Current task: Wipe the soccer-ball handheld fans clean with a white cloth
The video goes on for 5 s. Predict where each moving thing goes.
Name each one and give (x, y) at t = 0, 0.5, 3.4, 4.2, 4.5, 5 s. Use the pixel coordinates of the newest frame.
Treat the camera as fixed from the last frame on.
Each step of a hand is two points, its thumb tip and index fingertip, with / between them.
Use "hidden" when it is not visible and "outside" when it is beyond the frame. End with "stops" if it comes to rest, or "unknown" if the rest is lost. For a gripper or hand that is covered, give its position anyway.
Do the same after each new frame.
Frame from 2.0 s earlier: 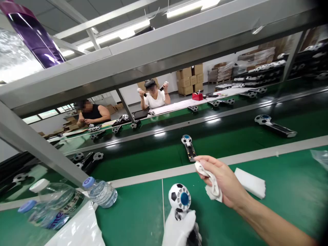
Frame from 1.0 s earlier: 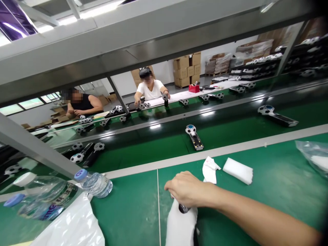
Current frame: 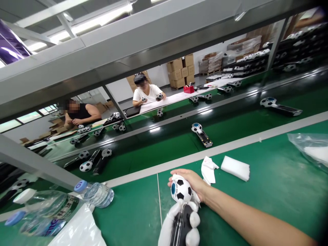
soccer-ball handheld fan: (181, 208) (171, 206) (200, 127) stops
soccer-ball handheld fan: (102, 161) (102, 161) (185, 202) (190, 205) (187, 202) (186, 205)
white wiping cloth: (194, 196) hidden (172, 189) (180, 184) (190, 180) (183, 178)
left hand: (180, 201)/(190, 215) (177, 197)/(184, 199) (195, 201)/(195, 200) (202, 208)/(201, 208) (183, 197)/(194, 200) (179, 189)/(193, 205)
right hand: (174, 173)/(172, 172) (190, 205)/(180, 200) (173, 185)/(166, 188) (174, 177)/(170, 182) (179, 163)/(172, 165) (174, 166)/(169, 168)

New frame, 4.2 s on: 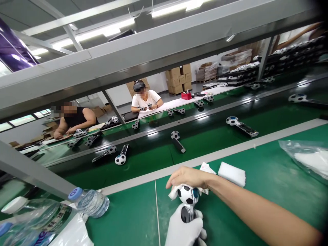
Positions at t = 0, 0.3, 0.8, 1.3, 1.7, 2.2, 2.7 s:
soccer-ball handheld fan: (189, 210) (185, 208) (182, 209) (182, 208) (182, 207) (185, 209) (186, 211)
white wiping cloth: (178, 191) (188, 187) (181, 184) (173, 196) (190, 179) (187, 185) (187, 187)
left hand: (201, 216)/(199, 216) (182, 204)/(192, 208) (177, 196)/(192, 213) unknown
right hand: (172, 184)/(168, 189) (177, 169)/(170, 172) (173, 172)/(168, 175) (170, 185)/(163, 187) (177, 165)/(175, 165) (182, 171)/(177, 172) (177, 174)/(173, 175)

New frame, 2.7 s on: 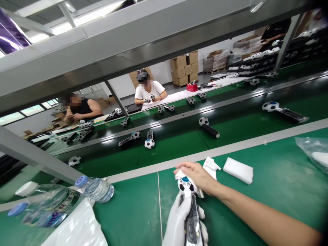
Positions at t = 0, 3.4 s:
soccer-ball handheld fan: (190, 206) (184, 138)
soccer-ball handheld fan: (150, 140) (176, 210)
white wiping cloth: (190, 180) (163, 191)
right hand: (180, 167)/(176, 168) (160, 187)/(154, 191)

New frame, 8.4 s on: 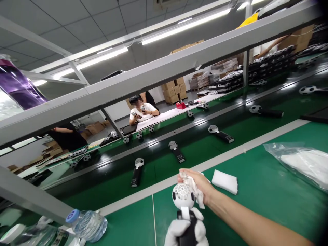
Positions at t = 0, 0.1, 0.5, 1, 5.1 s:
soccer-ball handheld fan: (187, 214) (187, 214) (182, 215) (186, 215) (162, 151)
white wiping cloth: (195, 188) (200, 189) (209, 212) (216, 221) hidden
right hand: (182, 172)/(181, 171) (188, 168)/(186, 169) (191, 210)/(186, 197) (190, 220)/(185, 203) unknown

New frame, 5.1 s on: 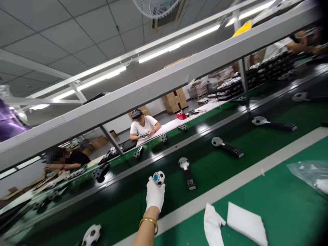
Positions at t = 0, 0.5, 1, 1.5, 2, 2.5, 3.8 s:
soccer-ball handheld fan: (157, 186) (170, 191) stops
soccer-ball handheld fan: (187, 173) (187, 200) outside outside outside outside outside
white rectangular sponge pad: (247, 223) (247, 223) (247, 223) (247, 223) (245, 220) outside outside

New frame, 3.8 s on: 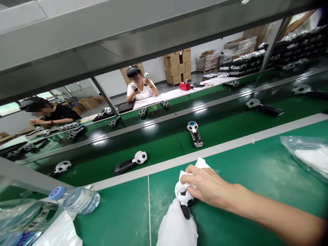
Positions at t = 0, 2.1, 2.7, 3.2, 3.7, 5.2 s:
soccer-ball handheld fan: (184, 201) (158, 173) (144, 232) stops
white wiping cloth: hidden hidden hidden (183, 220) (194, 230) (214, 227)
white rectangular sponge pad: (187, 180) hidden hidden (159, 191) (168, 195) (192, 191)
small clear bottle with blue cap: (77, 200) (77, 200) hidden hidden hidden (71, 220)
left hand: (191, 214)/(186, 207) (160, 175)/(159, 178) unknown

